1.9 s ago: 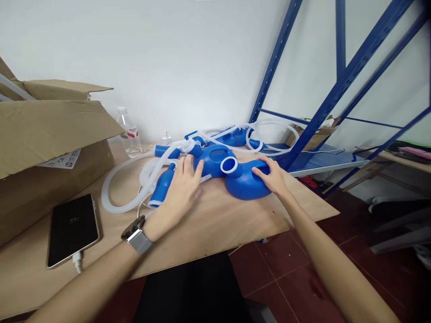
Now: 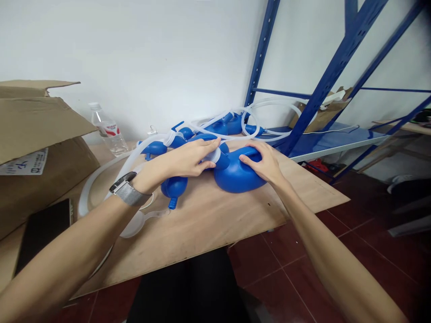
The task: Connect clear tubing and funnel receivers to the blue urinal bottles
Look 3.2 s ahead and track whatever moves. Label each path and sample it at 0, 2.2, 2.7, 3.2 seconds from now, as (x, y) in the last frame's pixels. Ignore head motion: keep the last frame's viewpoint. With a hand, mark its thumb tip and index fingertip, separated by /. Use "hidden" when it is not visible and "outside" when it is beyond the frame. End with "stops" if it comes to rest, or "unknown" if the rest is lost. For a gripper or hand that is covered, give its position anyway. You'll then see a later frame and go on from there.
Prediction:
coiled clear tubing with white cap: (202, 161) (152, 171) (153, 172) (197, 156)
left hand: (213, 163)/(224, 141) (231, 151)/(223, 154) (235, 146)/(222, 153) (203, 153)/(200, 148)

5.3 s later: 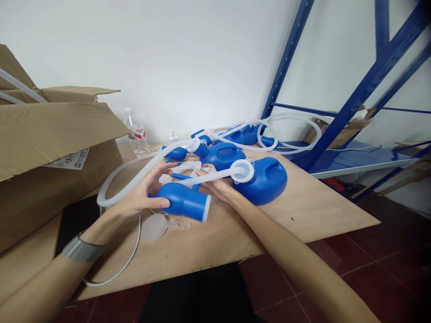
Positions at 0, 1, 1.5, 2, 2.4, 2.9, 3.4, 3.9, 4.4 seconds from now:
coiled clear tubing with white cap: (195, 175) (194, 171) (194, 168) (192, 165) (192, 166) (195, 166) (192, 166) (192, 165) (197, 162)
blue funnel receiver with handle: (184, 201) (159, 206) (164, 197) (168, 191) (165, 203) (165, 206) (117, 282) (162, 222) hidden
clear lid with strap: (155, 226) (155, 226) (155, 226) (155, 226) (152, 237) (151, 248) hidden hidden (160, 215)
left hand: (171, 202)/(178, 165) (165, 183)/(168, 163) (171, 175)/(166, 167) (174, 173)/(174, 163) (183, 180)/(172, 162) (177, 179)/(179, 174) (158, 230)/(187, 206) (191, 211)/(198, 199) unknown
right hand: (193, 169)/(198, 168) (197, 170)/(202, 169) (196, 177)/(198, 164) (191, 176)/(195, 159) (193, 167)/(199, 155) (198, 169)/(202, 153) (196, 169)/(200, 153) (197, 166)/(204, 152) (199, 169)/(199, 158)

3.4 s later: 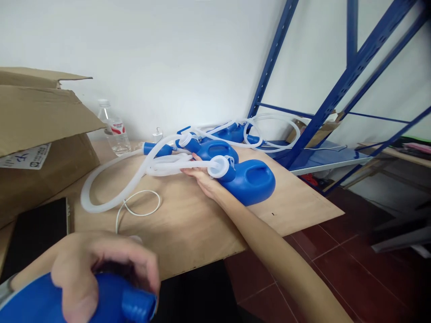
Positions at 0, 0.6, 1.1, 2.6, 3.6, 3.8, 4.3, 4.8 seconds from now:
coiled clear tubing with white cap: (176, 164) (177, 162) (182, 160) (181, 162) (182, 165) (180, 158) (181, 156) (185, 160)
blue funnel receiver with handle: (81, 301) (141, 226) hidden (153, 212) (163, 201) (164, 181) (157, 177) (162, 182)
left hand: (134, 236)/(170, 207) (174, 212)/(182, 199) unknown
right hand: (181, 167)/(186, 150) (182, 164)/(190, 149) (184, 167)/(185, 155) (182, 169)/(181, 167) (185, 165)/(187, 164) (189, 158)/(190, 160) (186, 164)/(186, 163) (186, 168)/(182, 166)

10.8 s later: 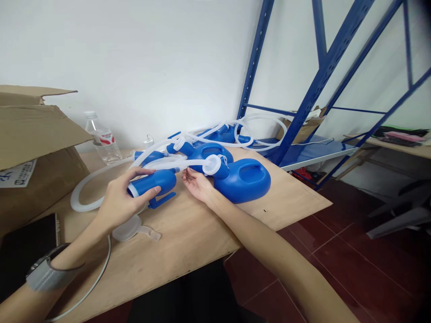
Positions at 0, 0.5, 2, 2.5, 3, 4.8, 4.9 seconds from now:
blue funnel receiver with handle: (154, 184) (158, 187) (184, 182) (181, 180) hidden (182, 176) (182, 176)
clear lid with strap: (127, 229) (127, 229) (127, 229) (133, 216) (144, 193) (132, 199) (134, 198)
left hand: (161, 186)/(153, 174) (164, 189)/(158, 176) (152, 220)/(157, 196) unknown
right hand: (186, 168)/(187, 167) (180, 174)/(184, 167) (191, 160)/(188, 164) (193, 155)/(182, 164) unknown

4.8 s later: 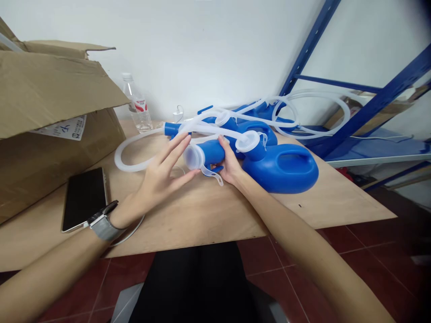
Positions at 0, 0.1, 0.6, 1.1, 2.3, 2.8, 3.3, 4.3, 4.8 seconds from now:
blue funnel receiver with handle: (210, 153) (211, 152) (211, 156) (211, 153) (206, 154) (202, 154) (196, 142) stops
clear lid with strap: (194, 157) (193, 157) (194, 160) (197, 155) (191, 152) (184, 155) (173, 144) (181, 148) (180, 149)
left hand: (198, 170)/(197, 140) (198, 170)/(195, 142) (190, 168)/(200, 154) (193, 170)/(203, 146) (196, 171)/(206, 154) (194, 169)/(196, 158) (188, 159)/(186, 142) (190, 163)/(194, 145) (189, 162)/(191, 146)
right hand: (218, 134)/(213, 138) (218, 134)/(213, 138) (211, 137)/(211, 144) (217, 132)/(212, 140) (212, 134)/(203, 147) (212, 134)/(199, 143) (199, 153)/(204, 158) (194, 166)/(198, 164) (195, 168)/(199, 166)

